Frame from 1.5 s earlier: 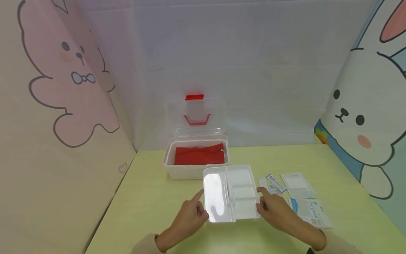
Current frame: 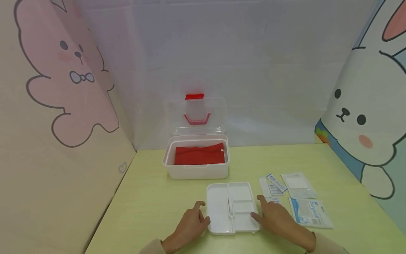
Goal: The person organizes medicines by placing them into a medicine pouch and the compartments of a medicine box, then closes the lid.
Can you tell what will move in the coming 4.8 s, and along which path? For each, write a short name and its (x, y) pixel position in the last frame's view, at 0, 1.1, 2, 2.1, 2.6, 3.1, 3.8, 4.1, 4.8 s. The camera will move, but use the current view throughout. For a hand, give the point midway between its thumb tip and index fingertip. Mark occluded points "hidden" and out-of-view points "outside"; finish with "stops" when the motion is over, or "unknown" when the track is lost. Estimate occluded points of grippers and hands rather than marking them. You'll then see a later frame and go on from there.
white compartment tray: (232, 207) (232, 207) (229, 206) (229, 206) (231, 203) (231, 201) stops
left hand: (206, 212) (229, 236) (218, 228) (217, 225) (210, 211) (206, 198) (207, 191) stops
right hand: (254, 207) (236, 182) (245, 187) (248, 188) (254, 195) (256, 204) stops

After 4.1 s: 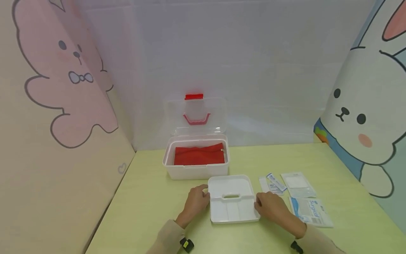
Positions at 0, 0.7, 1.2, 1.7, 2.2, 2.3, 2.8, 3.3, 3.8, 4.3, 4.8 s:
plain white bandage strip: (263, 185) (263, 185) (263, 185) (263, 185) (263, 185) (263, 185) (263, 187) (259, 179) (256, 170) (245, 180) (236, 196)
right hand: (257, 206) (256, 206) (264, 191) (269, 178) (263, 179) (263, 178) (263, 178) (264, 170) (264, 162) (250, 171) (240, 186)

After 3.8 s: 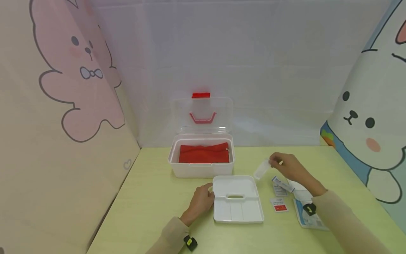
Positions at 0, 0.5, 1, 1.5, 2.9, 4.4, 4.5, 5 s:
plain white bandage strip: (262, 170) (252, 180) (241, 195) (236, 207) stops
right hand: (269, 162) (256, 171) (245, 185) (237, 195) (237, 199) (271, 173) (273, 174) (278, 180)

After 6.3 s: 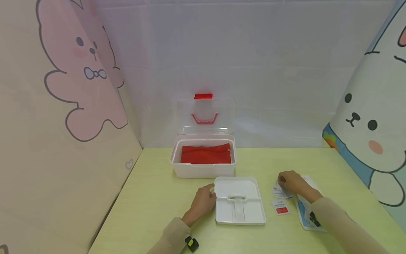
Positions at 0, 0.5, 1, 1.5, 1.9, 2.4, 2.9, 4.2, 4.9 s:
blue-printed bandage strip: (283, 188) (280, 184) (278, 173) (267, 173) (260, 180) (248, 195) (240, 208) stops
right hand: (278, 183) (279, 175) (279, 163) (268, 165) (262, 171) (250, 187) (241, 200) (242, 205) (252, 192)

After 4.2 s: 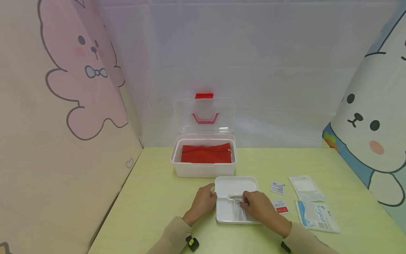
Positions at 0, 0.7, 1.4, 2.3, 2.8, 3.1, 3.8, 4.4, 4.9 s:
red and white sachet: (280, 207) (280, 207) (280, 207) (280, 206) (281, 205) (279, 203) (273, 185) (256, 180) (235, 194)
right hand: (242, 204) (252, 191) (273, 185) (281, 205) (282, 202) (281, 198) (276, 182) (260, 179) (239, 192)

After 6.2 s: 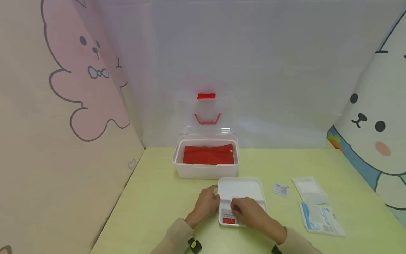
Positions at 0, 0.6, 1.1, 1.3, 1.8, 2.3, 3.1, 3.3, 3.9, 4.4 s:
right hand: (232, 211) (232, 211) (232, 211) (232, 209) (247, 191) (266, 178) (278, 183) (278, 185) (279, 189) (281, 185)

